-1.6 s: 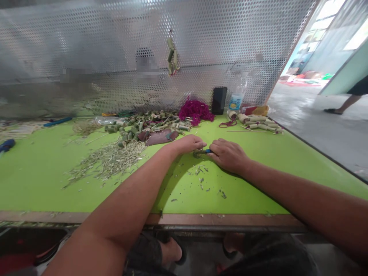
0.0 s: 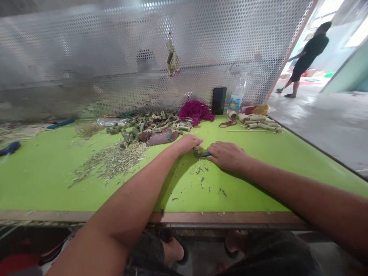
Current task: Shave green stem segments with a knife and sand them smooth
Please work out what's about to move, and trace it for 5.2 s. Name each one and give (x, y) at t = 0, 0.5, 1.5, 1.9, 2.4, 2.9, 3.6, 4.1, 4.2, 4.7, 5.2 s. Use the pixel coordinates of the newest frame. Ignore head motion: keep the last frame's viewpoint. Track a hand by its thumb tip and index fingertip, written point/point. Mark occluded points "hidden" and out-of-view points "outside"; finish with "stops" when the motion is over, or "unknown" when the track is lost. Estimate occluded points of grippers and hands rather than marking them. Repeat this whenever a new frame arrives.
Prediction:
left hand: (203, 141)/(196, 147) (203, 140)/(196, 147) (209, 147)/(199, 152) (209, 147)/(200, 151) (208, 146)/(202, 151) (208, 146)/(201, 152) (208, 147)/(195, 150) (208, 145)/(194, 149) (208, 145)/(194, 148) (207, 146)/(197, 152) (207, 146)/(202, 153)

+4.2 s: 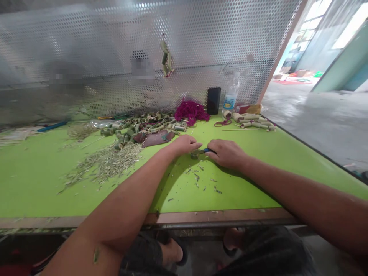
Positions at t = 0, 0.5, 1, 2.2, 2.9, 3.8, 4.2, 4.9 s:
left hand: (203, 145)/(190, 148) (202, 146)/(192, 152) (203, 146)/(198, 153) (203, 147)/(198, 154) (204, 147)/(192, 152) (200, 142)/(192, 149) (201, 155)/(202, 153) (199, 144)/(199, 147)

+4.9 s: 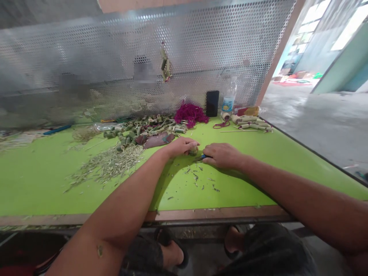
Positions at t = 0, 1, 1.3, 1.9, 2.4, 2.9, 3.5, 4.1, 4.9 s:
left hand: (198, 145)/(199, 148) (200, 147)/(196, 153) (201, 147)/(194, 153) (202, 147)/(191, 150) stops

